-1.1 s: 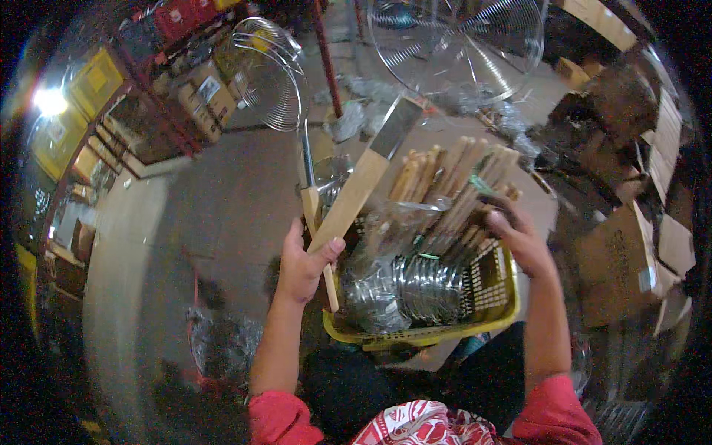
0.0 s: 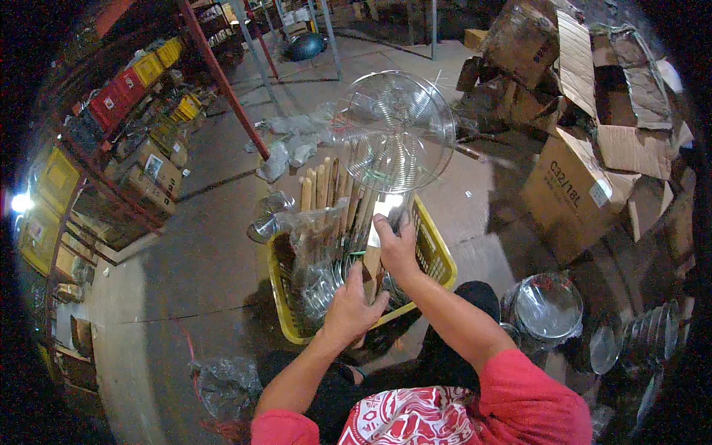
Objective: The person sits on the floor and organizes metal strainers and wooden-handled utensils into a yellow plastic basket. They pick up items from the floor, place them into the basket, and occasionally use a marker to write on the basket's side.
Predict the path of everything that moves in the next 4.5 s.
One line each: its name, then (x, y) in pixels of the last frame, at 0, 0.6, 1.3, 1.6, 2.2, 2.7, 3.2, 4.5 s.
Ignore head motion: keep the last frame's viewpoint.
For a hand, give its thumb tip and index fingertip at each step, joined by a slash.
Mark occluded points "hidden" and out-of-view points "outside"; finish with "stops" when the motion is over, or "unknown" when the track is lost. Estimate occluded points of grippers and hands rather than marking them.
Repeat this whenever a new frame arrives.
pair of wire strainers with wooden handles: (387, 206) (383, 223) (349, 270) (384, 249) (430, 232) (422, 233) (409, 228) (409, 228)
single wire strainer with wooden handle: (266, 226) (266, 226) (266, 226) (266, 226) (266, 226) (266, 226) (266, 226) (258, 245)
left hand: (382, 290)/(359, 261) (365, 302)/(335, 250) (340, 292)/(328, 273) (375, 274)/(362, 246) (310, 274)/(292, 246) (280, 285)/(267, 259) (265, 293)/(261, 284) (271, 297)/(261, 297)
right hand: (376, 216)/(384, 202) (381, 210)/(366, 221) (385, 275)/(395, 254) (394, 281)/(397, 269) (412, 262)/(419, 260) (403, 265)/(411, 264) (416, 268)/(430, 258) (458, 262)/(462, 254)

